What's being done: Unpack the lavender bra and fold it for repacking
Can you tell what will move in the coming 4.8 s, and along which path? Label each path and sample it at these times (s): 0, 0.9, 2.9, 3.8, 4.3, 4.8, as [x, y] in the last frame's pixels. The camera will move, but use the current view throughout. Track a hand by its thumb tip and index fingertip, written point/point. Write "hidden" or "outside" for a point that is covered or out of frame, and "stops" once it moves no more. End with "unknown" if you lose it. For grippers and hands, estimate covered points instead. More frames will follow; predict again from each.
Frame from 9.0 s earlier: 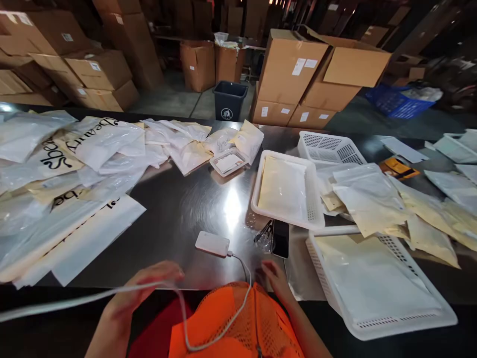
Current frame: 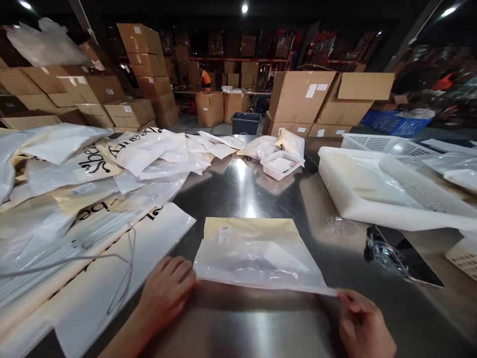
lavender bra: hidden hidden [306, 334] hidden hidden [270, 278]
white and cream Sbeauty zip bag: [257, 256] [233, 260] [226, 253] [225, 267] [224, 277] [211, 299]
left hand: [195, 277]/[197, 279] [240, 290]/[242, 297] [215, 224]/[218, 210] unknown
right hand: [340, 297]/[336, 301] [265, 326]/[262, 313] [346, 327]/[334, 313] unknown

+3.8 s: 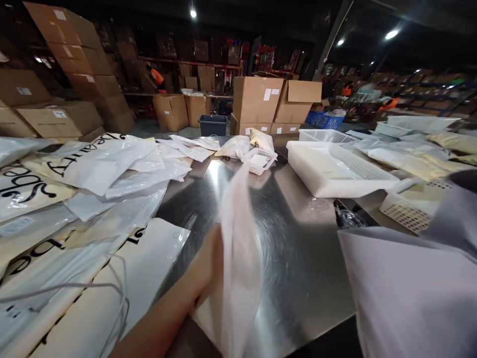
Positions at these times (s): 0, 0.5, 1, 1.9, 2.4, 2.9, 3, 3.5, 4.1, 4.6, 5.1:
lavender bra: hidden hidden [282, 266] [273, 268] [265, 265] [263, 264] [262, 262] [263, 267] stops
white and cream Sbeauty zip bag: [250, 269] [255, 279] [255, 300] stops
clear plastic cup insert: hidden hidden hidden hidden hidden [264, 221] [264, 221] [237, 240] [220, 231] [222, 227] [245, 253]
clear plastic cup insert: hidden hidden hidden hidden [299, 237] [297, 230] [297, 228] [285, 259] [277, 249] [278, 257] [289, 267]

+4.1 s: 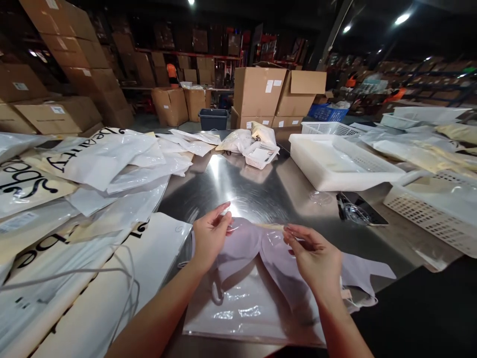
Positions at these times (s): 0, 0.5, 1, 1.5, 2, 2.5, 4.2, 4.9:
lavender bra: [265, 259] [265, 259] [263, 262] [266, 260] [259, 253] [257, 253] [279, 259] [257, 255]
clear plastic cup insert: [222, 225] [224, 219] [247, 246] [281, 308] [281, 308] hidden hidden hidden
clear plastic cup insert: [279, 242] [280, 250] [291, 260] [295, 276] [286, 280] [279, 267] [276, 258] hidden
left hand: [231, 210]/[228, 203] [228, 209]/[227, 206] [221, 254]/[214, 233] [188, 223]/[187, 231] [185, 223]/[184, 220] unknown
right hand: [284, 230]/[287, 227] [285, 231]/[283, 229] [293, 252]/[296, 242] [360, 259]/[366, 255] [269, 319]/[266, 289] [282, 268]/[275, 258] unknown

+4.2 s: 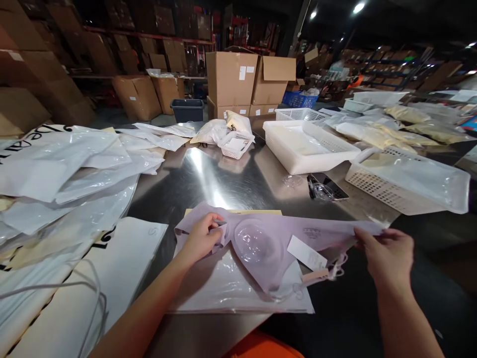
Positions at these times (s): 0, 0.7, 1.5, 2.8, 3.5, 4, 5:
lavender bra: [253, 245] [228, 245] [234, 248] [238, 250] [236, 249] [234, 249] [232, 253]
left hand: [220, 230]/[221, 222] [223, 226]/[222, 211] [214, 240]/[223, 219] [255, 265]/[246, 275] [240, 244]/[231, 256] [249, 250]/[235, 263] [242, 243]/[229, 256]

